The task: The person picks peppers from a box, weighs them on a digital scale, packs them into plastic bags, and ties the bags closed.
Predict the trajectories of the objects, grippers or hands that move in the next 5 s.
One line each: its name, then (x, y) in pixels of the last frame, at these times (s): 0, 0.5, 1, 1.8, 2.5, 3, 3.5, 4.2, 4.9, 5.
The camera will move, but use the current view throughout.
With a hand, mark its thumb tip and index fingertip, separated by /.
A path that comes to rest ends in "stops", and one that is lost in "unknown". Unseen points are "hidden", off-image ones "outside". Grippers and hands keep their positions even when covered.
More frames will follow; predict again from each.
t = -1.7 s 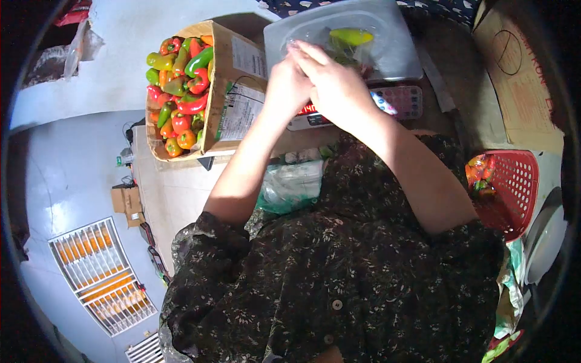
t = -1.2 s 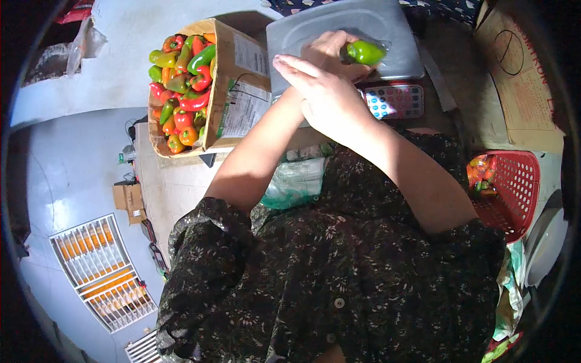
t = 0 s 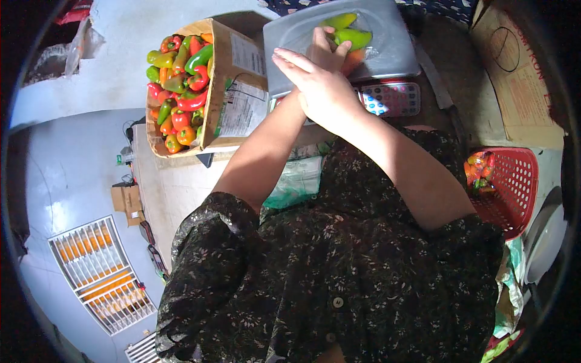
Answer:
clear plastic bag of peppers: (343, 44) (346, 43) (349, 49) (355, 52) (360, 56) (362, 54) (355, 48) (264, 179) (318, 181) (324, 191)
left hand: (345, 43)/(332, 34) (329, 65)/(330, 59) (355, 74)/(360, 61) (357, 62)/(360, 37) (347, 55)/(365, 47) (346, 65)/(359, 46) (361, 56)/(368, 38) (313, 187)/(309, 147) (306, 159)/(310, 148) (320, 155)/(319, 144)
right hand: (301, 86)/(277, 60) (303, 83)/(280, 53) (294, 90)/(268, 64) (303, 89)/(271, 61) (314, 82)/(278, 53) (314, 85)/(278, 58) (320, 85)/(287, 57) (219, 186)/(178, 169) (305, 217)/(292, 199) (296, 212)/(289, 200)

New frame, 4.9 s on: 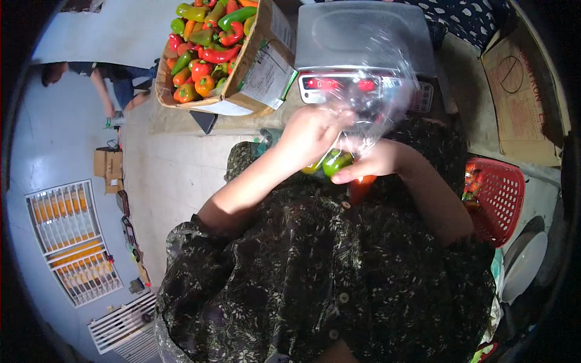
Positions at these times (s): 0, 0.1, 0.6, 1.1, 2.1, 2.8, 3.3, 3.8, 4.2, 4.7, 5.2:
clear plastic bag of peppers: (352, 143) (356, 153) (359, 131) (353, 126) (353, 138) (353, 125) (349, 117) (343, 143) (340, 153) (345, 141) (350, 137)
left hand: (345, 120)/(348, 111) (360, 117)/(358, 109) (318, 117)/(324, 106) (334, 135)/(332, 143) (357, 138)/(364, 128) (342, 114)/(336, 82) (345, 143)/(327, 94) (358, 128)/(361, 125) (378, 121)/(379, 118) (323, 127)/(349, 164) (313, 104)/(355, 132)
right hand: (335, 177)/(318, 160) (326, 171)/(314, 161) (355, 107)/(339, 109) (347, 116)/(332, 97) (346, 159)/(326, 131) (354, 96)/(337, 98) (355, 93)/(335, 90) (327, 149)/(320, 134) (322, 152)/(313, 136) (344, 109)/(344, 114) (349, 115)/(355, 110)

